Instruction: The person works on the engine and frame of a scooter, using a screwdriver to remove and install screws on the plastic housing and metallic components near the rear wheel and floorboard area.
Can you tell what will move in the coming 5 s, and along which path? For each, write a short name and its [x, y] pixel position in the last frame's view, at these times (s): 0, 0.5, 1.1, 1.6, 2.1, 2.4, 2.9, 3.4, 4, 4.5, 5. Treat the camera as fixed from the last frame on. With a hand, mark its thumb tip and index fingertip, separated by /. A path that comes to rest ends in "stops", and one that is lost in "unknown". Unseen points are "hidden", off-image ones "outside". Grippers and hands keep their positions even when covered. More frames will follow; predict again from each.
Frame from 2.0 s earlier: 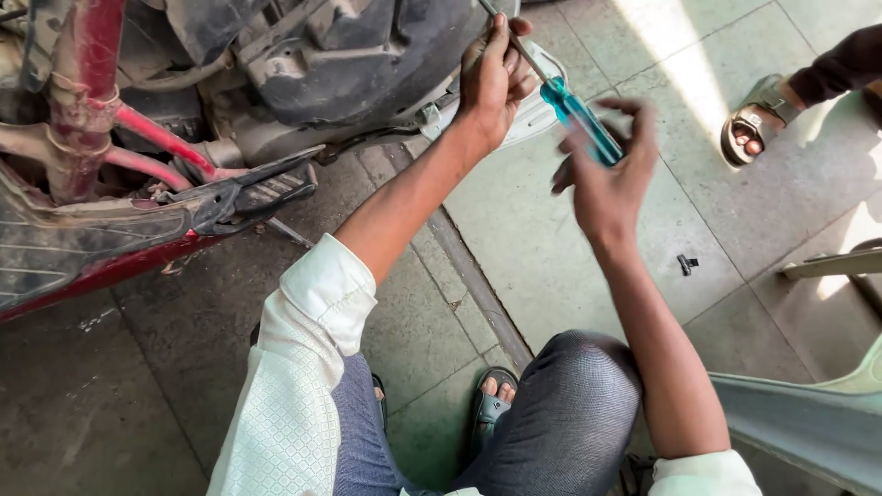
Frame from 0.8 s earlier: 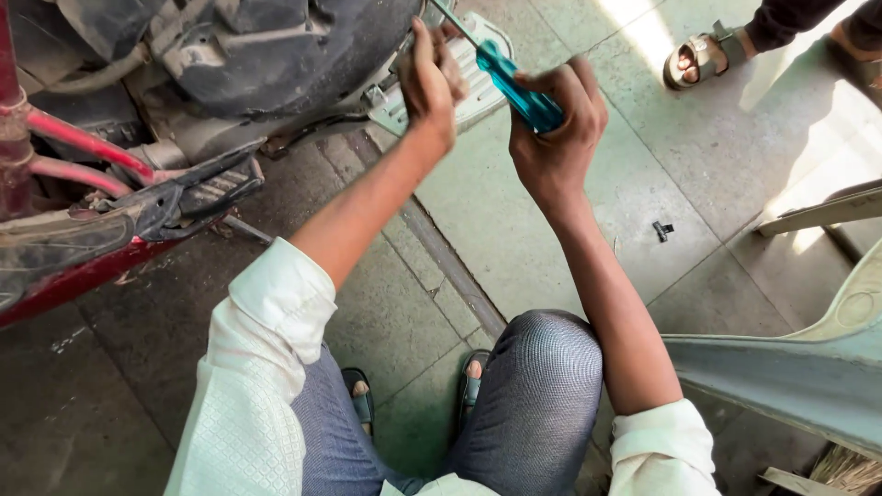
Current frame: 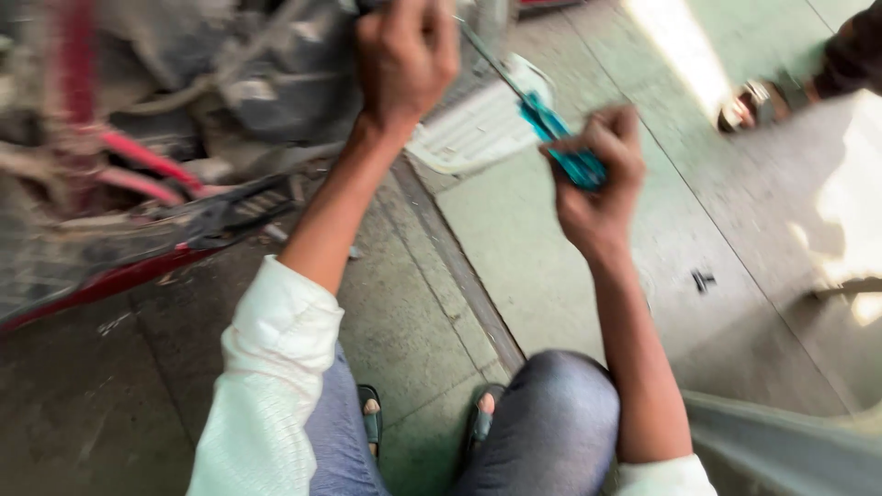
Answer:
teal-handled screwdriver: [533, 107] [542, 100] [548, 104] [554, 115] [558, 117] [566, 126] [549, 126] [545, 120] [527, 139] [534, 127] [575, 129]
left hand: outside/[434, 20] outside [452, 1]/outside outside/[451, 5] [434, 20]/[444, 5] [432, 14]/[442, 4] [444, 18]/outside [454, 27]/[453, 0] [454, 15]/[452, 8] [444, 16]/outside outside
right hand: [544, 140]/[568, 142] [547, 142]/[579, 122] [568, 136]/[586, 128] [567, 150]/[585, 142] [562, 157]/[593, 134] [570, 160]/[588, 134] [553, 163]/[576, 152] [554, 158]/[572, 148] [533, 178]/[559, 151] [550, 152]/[564, 138] [604, 160]/[610, 140]

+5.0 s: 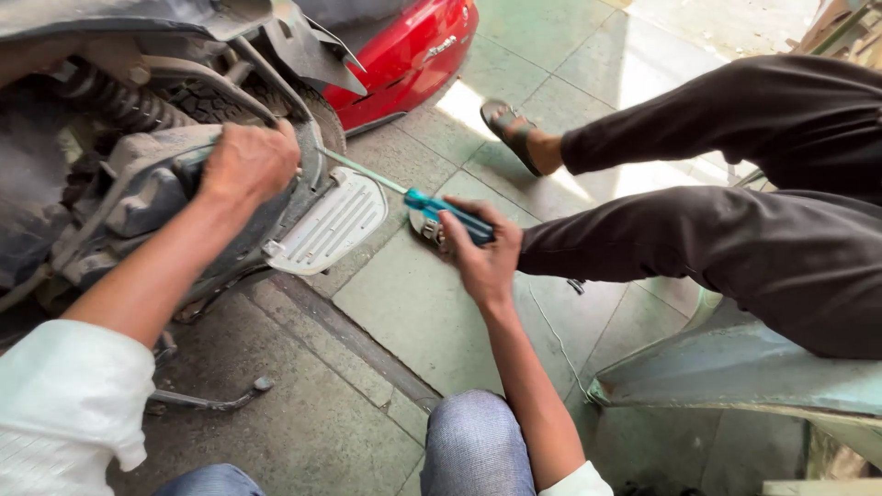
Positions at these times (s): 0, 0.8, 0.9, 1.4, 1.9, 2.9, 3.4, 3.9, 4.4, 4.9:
teal-handled screwdriver: [413, 198] [449, 233] [440, 233] [420, 326] [439, 348] [446, 317] [449, 301] [485, 251] [432, 291] [442, 287]
left hand: [281, 135]/[270, 143] [360, 312]/[363, 317] [357, 316]/[359, 318] [356, 319]/[367, 311] [360, 319]/[375, 313] [378, 264]/[392, 263] [411, 289]/[421, 292] [406, 292]/[414, 294] [395, 284]/[399, 288] [406, 284]/[413, 289]
right hand: [445, 213]/[447, 197] [472, 261]/[452, 238] [463, 264]/[449, 239] [402, 353]/[406, 327] [418, 363]/[425, 349] [546, 194]/[540, 177] [473, 294]/[461, 282] [485, 269]/[486, 248] [442, 297]/[432, 283] [446, 292]/[440, 280]

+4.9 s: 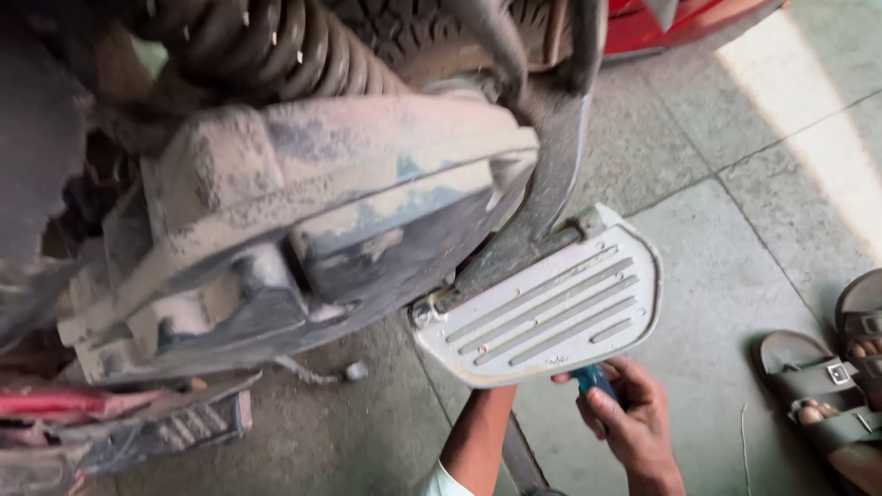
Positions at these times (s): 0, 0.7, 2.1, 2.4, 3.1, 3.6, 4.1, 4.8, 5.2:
teal-handled screwdriver: [587, 378] [602, 360] [592, 367] [592, 370] [585, 378] [579, 385] [592, 376] [575, 368] [568, 372]
left hand: [519, 294]/[521, 299] [565, 262]/[569, 268] [543, 267]/[548, 274] [516, 274]/[522, 282] [532, 272]/[539, 281] unknown
right hand: [593, 394]/[586, 359] [613, 363]/[599, 334] [605, 346]/[583, 343] [605, 354]/[580, 353] [604, 363]/[576, 366] [585, 362]/[573, 351] [601, 354]/[588, 351] [567, 361]/[561, 353] [580, 356]/[563, 347]

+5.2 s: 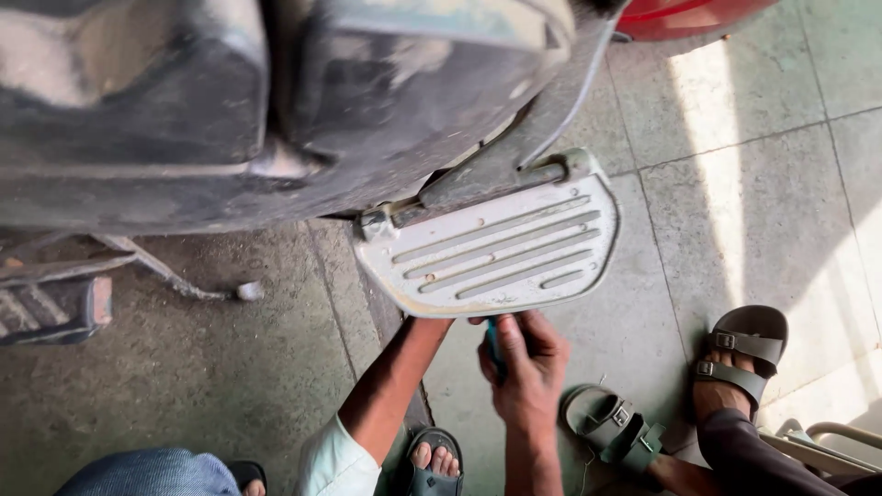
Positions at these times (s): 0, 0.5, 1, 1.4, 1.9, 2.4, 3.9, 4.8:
teal-handled screwdriver: [493, 332] [489, 344] [488, 347] [483, 360] [505, 359] hidden hidden [611, 267]
silver ribbed folding footrest: [492, 244] [492, 244] [492, 244] [492, 244] [502, 224] hidden hidden hidden
right hand: [509, 318]/[493, 307] [506, 324]/[487, 317] [479, 363]/[489, 339] [471, 375]/[495, 354] [503, 374]/[523, 356] [487, 394]/[505, 372] [598, 307]/[605, 290] [593, 295]/[606, 269]

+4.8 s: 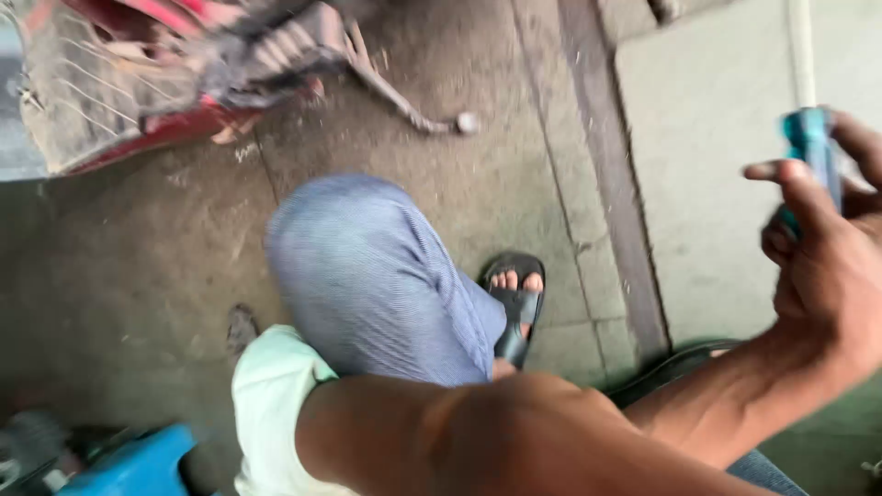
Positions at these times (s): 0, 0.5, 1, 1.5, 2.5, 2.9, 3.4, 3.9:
teal-handled screwdriver: [806, 121] [688, 261] [701, 282] [588, 246] [740, 291] [818, 247] outside [749, 212]
silver ribbed folding footrest: hidden [312, 60] [312, 60] [312, 60] [312, 60] [596, 35] [602, 14] [602, 14]
left hand: [622, 391]/[584, 305] [635, 169]/[613, 143] [698, 194]/[698, 176] [576, 168]/[589, 184] [677, 204]/[617, 194] [604, 115]/[514, 146] [620, 247]/[619, 257] [655, 357]/[634, 347]
right hand: [769, 176]/[805, 127] [707, 314]/[704, 256] [676, 340]/[683, 280] [610, 341]/[602, 289] [748, 329]/[747, 260] [821, 299]/[817, 231] [861, 273]/outside [749, 232]/[792, 179]

